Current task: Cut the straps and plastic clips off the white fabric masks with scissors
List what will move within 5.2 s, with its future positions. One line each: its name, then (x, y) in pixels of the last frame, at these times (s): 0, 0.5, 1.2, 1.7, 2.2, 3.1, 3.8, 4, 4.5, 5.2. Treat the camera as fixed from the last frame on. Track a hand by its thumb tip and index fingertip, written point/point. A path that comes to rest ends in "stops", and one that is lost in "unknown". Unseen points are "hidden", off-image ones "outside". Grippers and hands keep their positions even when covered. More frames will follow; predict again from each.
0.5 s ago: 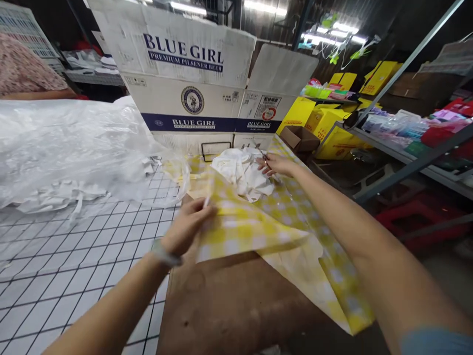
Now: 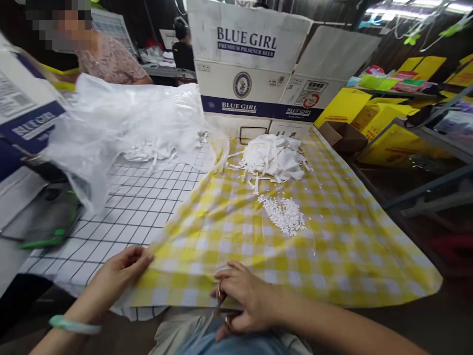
metal scissors: (220, 300) (188, 178) (194, 164) (198, 181) (200, 180) (204, 184) (237, 222) (242, 218) (243, 223) (235, 258)
yellow checked tablecloth: (288, 207) (264, 227) (246, 201) (259, 208) stops
bunch of white fabric masks: (150, 151) (150, 151) (150, 151) (150, 146) (143, 151) (137, 181) (133, 190) stops
white fabric mask: hidden hidden hidden hidden hidden hidden (164, 212) (160, 192) (178, 226) (189, 234)
right hand: (222, 336)/(215, 303) (190, 187)/(190, 180) (202, 165)/(200, 164) (206, 184)/(202, 179) (207, 183)/(205, 179) (202, 189)/(208, 183) (227, 230)/(233, 231) (228, 224)/(236, 225) (225, 233)/(237, 222) (236, 264)/(232, 259)

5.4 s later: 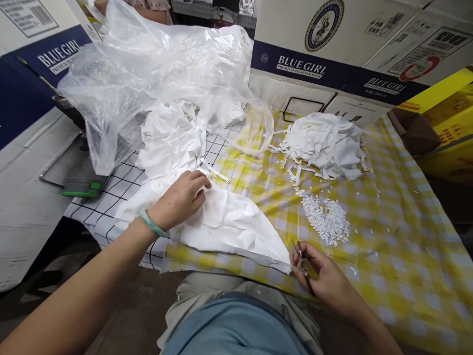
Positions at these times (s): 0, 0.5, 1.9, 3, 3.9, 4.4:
metal scissors: (302, 262) (274, 245) (258, 202) (244, 219) (275, 215) (313, 223)
white fabric mask: (235, 227) (227, 231) (217, 225) (216, 222) (254, 237) (283, 234)
left hand: (203, 190)/(212, 190) (203, 217)/(202, 225) (183, 229)/(183, 235) (226, 229)/(237, 240) (271, 208)/(275, 223) (297, 215)/(291, 232)
right hand: (291, 268)/(294, 265) (254, 251)/(263, 239) (248, 212)/(247, 206) (239, 221)/(241, 214) (256, 221)/(256, 220) (298, 219)/(291, 221)

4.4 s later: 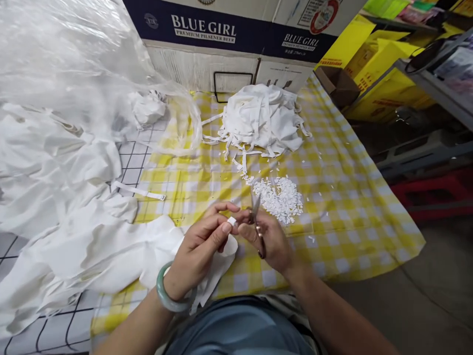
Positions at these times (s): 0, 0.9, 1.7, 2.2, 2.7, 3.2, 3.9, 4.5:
metal scissors: (256, 222) (244, 231) (255, 231) (255, 231) (264, 230) (285, 219) (181, 257) (212, 221)
white fabric mask: (216, 258) (216, 255) (198, 245) (200, 242) (207, 243) (215, 256) (153, 276) (169, 303)
left hand: (232, 223)/(232, 244) (226, 213)/(236, 226) (240, 220)/(246, 237) (243, 223)/(255, 232) (257, 219)/(263, 232) (209, 223)/(210, 229) (138, 274)/(133, 277) (156, 311)/(165, 333)
right hand: (235, 227)/(235, 225) (218, 244)/(228, 240) (244, 248)/(266, 243) (243, 246)/(265, 245) (253, 240)/(274, 246) (263, 231)/(271, 217) (165, 277)/(172, 265) (180, 258)/(189, 246)

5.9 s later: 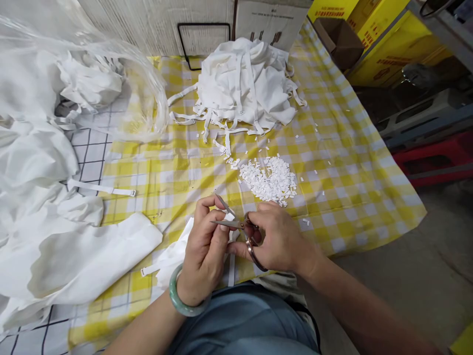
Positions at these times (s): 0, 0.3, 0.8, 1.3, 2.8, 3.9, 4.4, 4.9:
metal scissors: (242, 226) (242, 225) (254, 223) (227, 257) (184, 219) (121, 225) (160, 263) (164, 270)
white fabric mask: (174, 258) (174, 257) (179, 251) (212, 243) (236, 66) stops
white fabric mask: (100, 254) (100, 254) (100, 254) (100, 254) (122, 249) (84, 293) (59, 317) (58, 321)
left hand: (224, 224)/(239, 226) (227, 222)/(240, 228) (241, 215)/(250, 229) (192, 281)/(194, 251) outside (19, 317)/outside (115, 339)/(145, 320) (107, 298)/(140, 309)
right hand: (227, 246)/(255, 240) (225, 245)/(254, 241) (242, 234)/(269, 240) (226, 266)/(221, 246) (179, 237)/(174, 226) (99, 250)/(111, 230) (123, 270)/(145, 260) (118, 314)/(151, 278)

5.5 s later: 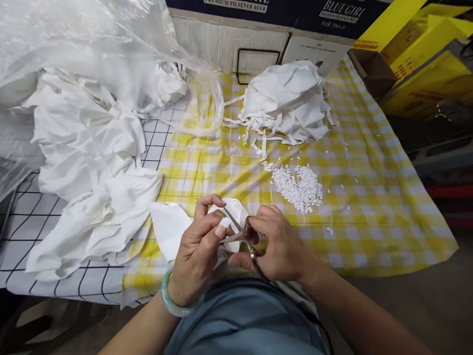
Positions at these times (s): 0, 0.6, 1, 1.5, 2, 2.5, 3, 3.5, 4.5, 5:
metal scissors: (243, 235) (241, 234) (243, 233) (281, 221) (284, 214) (208, 218) (235, 229) (256, 254) (229, 230) (215, 240)
white fabric mask: (185, 227) (187, 225) (187, 224) (211, 224) (221, 230) (220, 231) (208, 239) (218, 238) (205, 240) (219, 233)
left hand: (223, 225)/(234, 238) (226, 228)/(235, 245) (230, 229)/(237, 247) (274, 205)/(275, 222) (173, 204)/(183, 201) (164, 222)/(173, 207) (171, 268)/(181, 258) (190, 239)/(204, 231) (192, 268)/(206, 273) (184, 239)/(197, 259)
right hand: (224, 264)/(253, 245) (222, 261)/(254, 248) (224, 255)/(254, 248) (266, 226)/(293, 240) (258, 221)/(268, 208) (214, 223)/(207, 220) (224, 228)/(225, 227) (235, 236)/(240, 240) (214, 225)/(206, 225) (195, 263)/(208, 247)

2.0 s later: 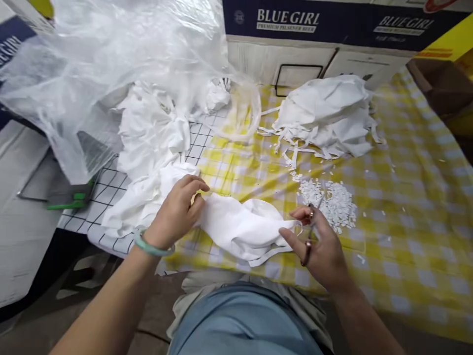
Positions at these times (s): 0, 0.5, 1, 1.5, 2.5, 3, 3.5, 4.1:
metal scissors: (311, 227) (235, 215) (260, 230) (280, 256) (257, 228) (241, 235) (245, 239) (245, 236)
white fabric mask: (244, 229) (242, 230) (233, 234) (242, 234) (232, 233) (246, 229) (243, 219) (244, 215)
left hand: (209, 196)/(217, 195) (199, 210)/(208, 199) (204, 248)/(211, 243) (219, 229)/(232, 225) (224, 251)/(233, 260) (219, 226)/(227, 246) (224, 229)/(227, 252) (228, 228)/(236, 245)
right hand: (282, 227)/(294, 218) (239, 221)/(234, 216) (249, 227)/(251, 225) (261, 235)/(266, 240) (242, 221)/(237, 218) (222, 250)/(234, 240) (229, 262)/(255, 253) (230, 258)/(257, 253)

